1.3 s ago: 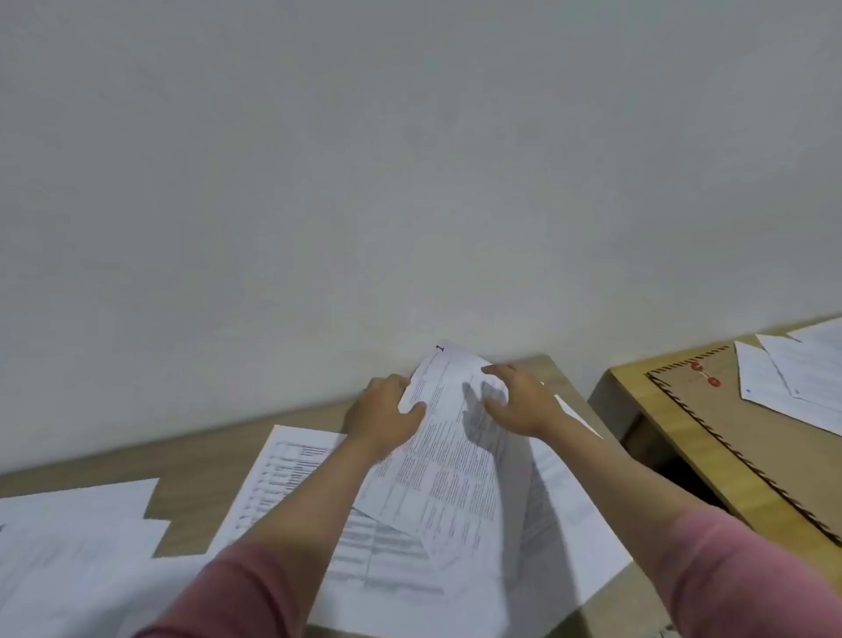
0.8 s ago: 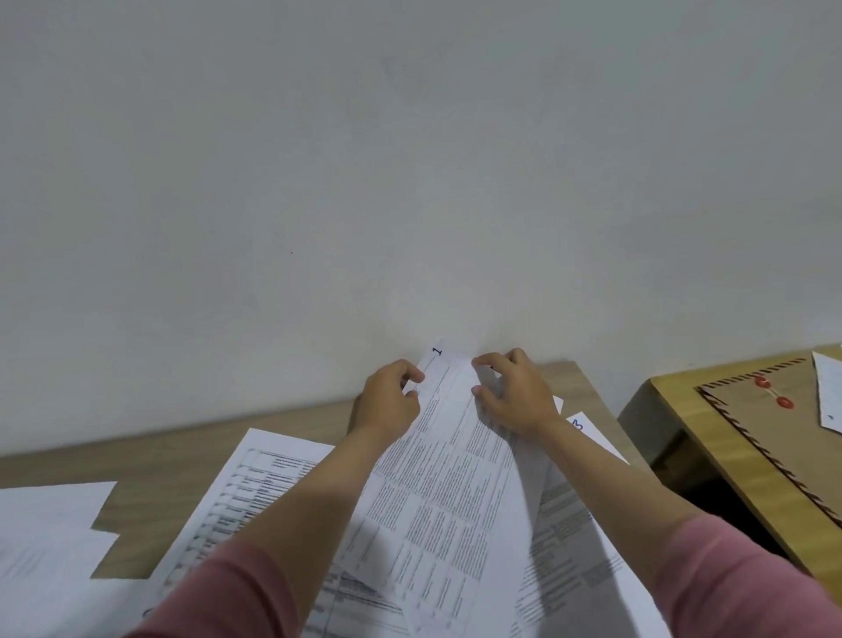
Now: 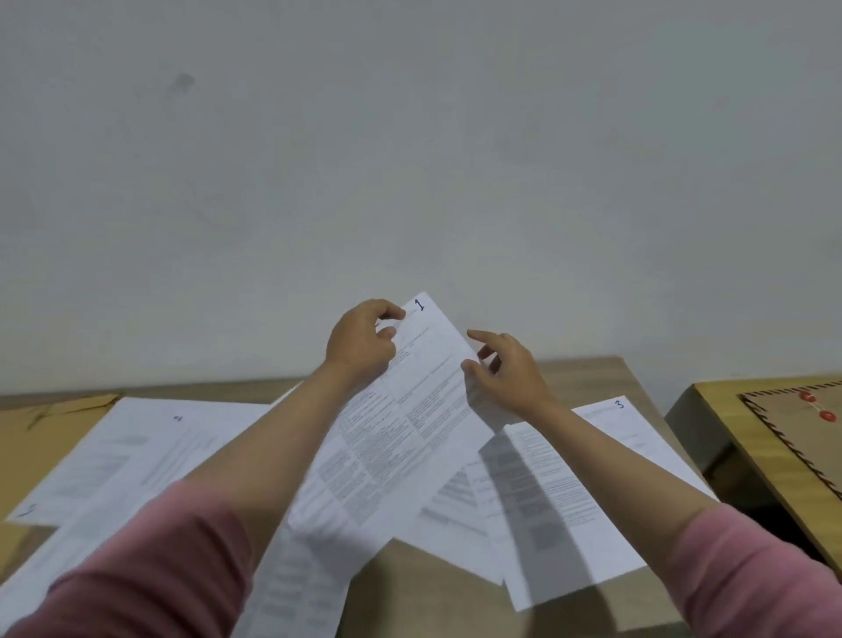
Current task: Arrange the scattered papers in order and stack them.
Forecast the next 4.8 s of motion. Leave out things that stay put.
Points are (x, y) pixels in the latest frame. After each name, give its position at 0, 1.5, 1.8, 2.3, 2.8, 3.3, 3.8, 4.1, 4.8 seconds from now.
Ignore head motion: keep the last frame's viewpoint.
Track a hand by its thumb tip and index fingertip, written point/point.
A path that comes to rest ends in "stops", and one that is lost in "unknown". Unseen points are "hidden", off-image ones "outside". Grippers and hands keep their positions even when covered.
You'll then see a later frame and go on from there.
printed sheet numbered 1: (375, 441) (85, 566) (121, 546) (132, 532) (134, 529) (129, 526) (130, 516) (124, 511) (119, 497)
printed sheet numbered 2: (112, 520) (117, 495) (107, 487) hidden hidden hidden hidden hidden hidden
left hand: (384, 333)/(402, 314) (67, 473)/(94, 441) (96, 458)/(118, 428) (120, 446)/(136, 415) (131, 439)/(139, 404) (125, 426)/(132, 395) (129, 418)/(143, 392) (132, 408)/(138, 385) (116, 389)/(123, 373)
right hand: (467, 361)/(468, 332) (182, 439)/(174, 418) (183, 413)/(181, 397) (173, 406)/(174, 392) (169, 402)/(169, 384) (166, 397)/(165, 378) (185, 402)/(194, 375) (184, 397)/(190, 369) (182, 384)/(194, 349)

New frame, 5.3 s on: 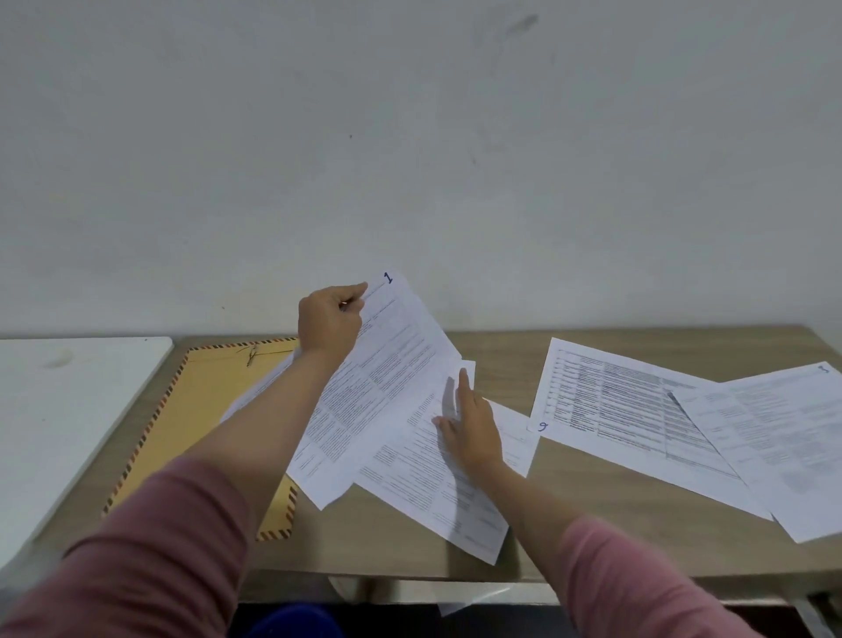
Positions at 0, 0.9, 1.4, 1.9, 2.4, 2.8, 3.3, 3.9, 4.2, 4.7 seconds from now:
printed sheet numbered 1: (362, 388) (441, 299) (683, 378) (744, 436) (759, 435) (754, 425) (759, 411) (771, 416) (768, 414) (755, 415)
printed sheet numbered 3: (776, 441) (776, 441) (776, 441) (798, 449) (797, 464) (783, 453) (773, 440) (762, 440) hidden hidden
left hand: (356, 302)/(360, 287) (475, 214)/(479, 192) (721, 298)/(720, 287) (751, 368)/(772, 361) (760, 362)/(782, 353) (763, 345)/(771, 338) (775, 333)/(791, 328) (780, 338)/(792, 327) (774, 333)/(783, 316) (757, 331)/(768, 311)
right hand: (435, 417)/(465, 370) (541, 359)/(565, 315) (817, 381)/(818, 366) (835, 381)/(839, 364) (830, 378)/(827, 350) (839, 360)/(832, 336) (829, 351)/(833, 324) (830, 337)/outside (835, 325)/(840, 315) (815, 333)/(814, 310)

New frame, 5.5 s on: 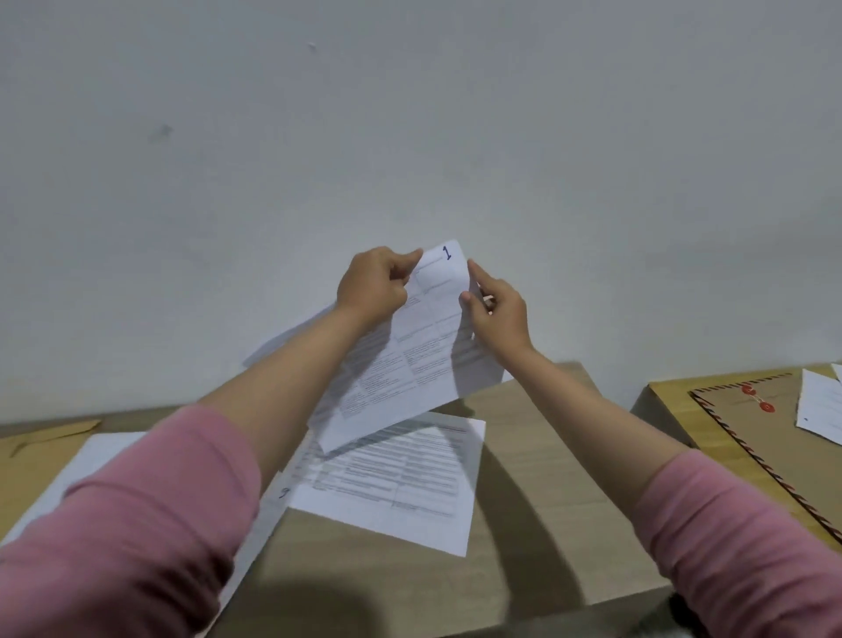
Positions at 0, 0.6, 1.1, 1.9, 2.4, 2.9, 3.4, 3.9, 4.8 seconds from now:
printed sheet numbered 1: (392, 349) (27, 559) outside outside outside outside (6, 618) (9, 567) (64, 557)
printed sheet numbered 4: (250, 546) (250, 546) (246, 530) (242, 524) (229, 531) (229, 537) (210, 522) (195, 451) hidden
left hand: (393, 283)/(420, 255) (8, 436)/(58, 398) outside/(19, 525) outside/(23, 555) outside outside outside outside/(3, 432) (51, 450)/(69, 422)
right hand: (466, 295)/(471, 261) (129, 419)/(136, 385) (162, 493)/(182, 464) (159, 503)/(212, 457) (75, 528)/(68, 476) (76, 525)/(55, 493) (75, 436)/(74, 432) (108, 385)/(95, 376) (109, 427)/(114, 400)

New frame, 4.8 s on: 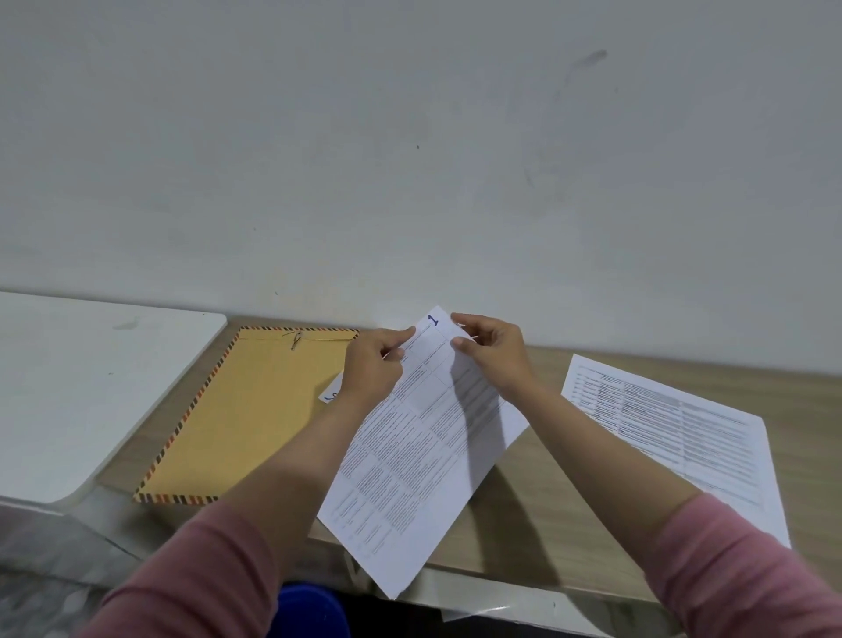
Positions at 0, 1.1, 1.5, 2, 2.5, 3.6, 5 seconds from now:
printed sheet numbered 1: (414, 447) (418, 479) (409, 484) (390, 483) (302, 531) (362, 491) (492, 442)
printed sheet numbered 5: (335, 388) (335, 388) (335, 388) (335, 388) (421, 396) (463, 440) hidden
left hand: (397, 351)/(410, 329) (409, 376)/(412, 356) (404, 377)/(413, 361) (380, 378)/(390, 360) (260, 436)/(270, 416) (328, 393)/(334, 371) (494, 348)/(501, 329)
right hand: (453, 342)/(453, 318) (465, 365)/(448, 342) (452, 379)/(448, 355) (429, 375)/(426, 348) (351, 387)/(318, 381) (392, 345)/(388, 340) (541, 348)/(542, 327)

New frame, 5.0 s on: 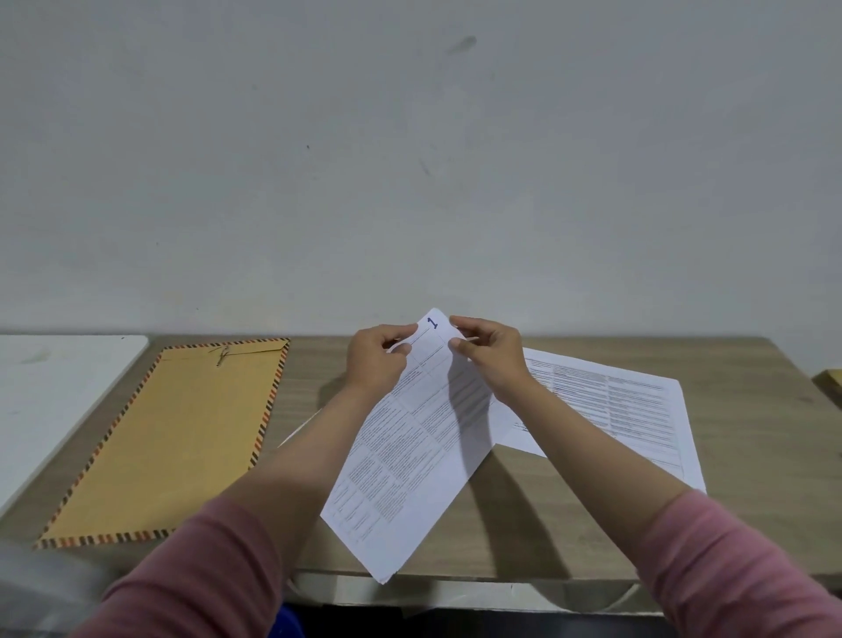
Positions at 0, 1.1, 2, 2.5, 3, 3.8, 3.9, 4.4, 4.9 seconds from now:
printed sheet numbered 1: (408, 441) (413, 540) (486, 518) (521, 494) (508, 489) (506, 474) (507, 467) (534, 447) (543, 440)
printed sheet numbered 6: (605, 414) (591, 418) (573, 504) (564, 468) hidden hidden hidden hidden hidden
left hand: (405, 346)/(412, 326) (392, 429)/(400, 410) (458, 409)/(463, 391) (504, 399)/(511, 381) (502, 401)/(516, 387) (507, 384)/(522, 374) (511, 377)/(524, 366) (535, 352)/(540, 333) (551, 339)/(557, 319)
right hand: (451, 342)/(452, 320) (508, 409)/(481, 406) (526, 396)/(537, 376) (557, 385)/(565, 380) (549, 402)/(554, 384) (548, 392)/(551, 378) (549, 384)/(554, 367) (572, 351)/(566, 325) (588, 346)/(585, 315)

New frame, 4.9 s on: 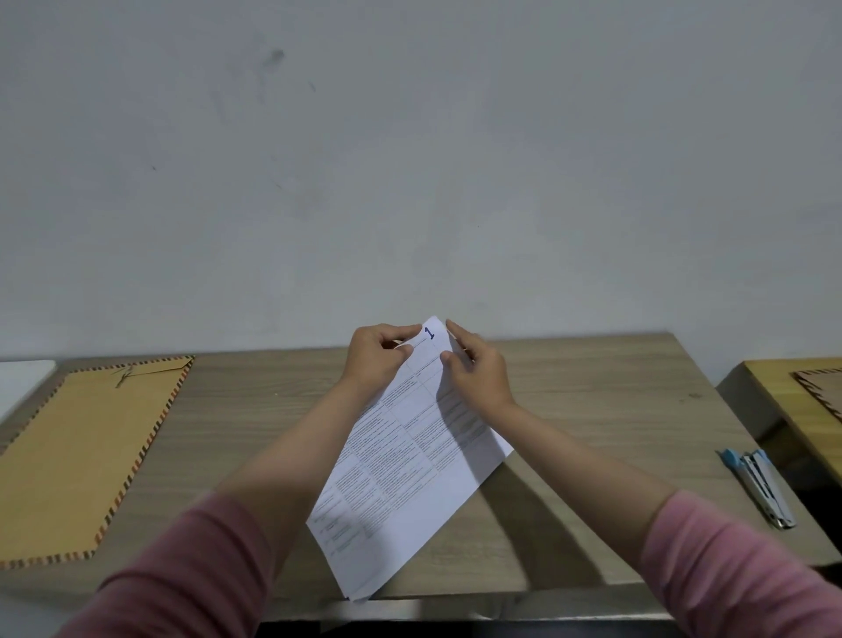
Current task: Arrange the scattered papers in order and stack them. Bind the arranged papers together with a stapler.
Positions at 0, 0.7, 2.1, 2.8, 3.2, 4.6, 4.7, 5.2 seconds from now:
printed sheet numbered 1: (397, 454) (423, 425) (536, 469) (535, 466) (533, 463) (498, 445) (493, 442) (479, 450)
blue and silver stapler: (759, 485) (759, 485) (685, 410) (666, 400) (659, 394) (620, 379) (620, 374) (576, 373)
left hand: (408, 349)/(416, 329) (470, 321)/(486, 300) (593, 387)/(608, 377) (591, 384)/(603, 373) (589, 385)/(602, 373) (554, 376)/(570, 366) (546, 370)/(560, 360) (524, 373)/(533, 362)
right hand: (447, 354)/(448, 323) (513, 334)/(516, 303) (667, 430)/(685, 392) (652, 395)/(653, 375) (636, 392)/(632, 385) (603, 381)/(608, 382) (599, 384)/(604, 356) (552, 392)/(558, 365)

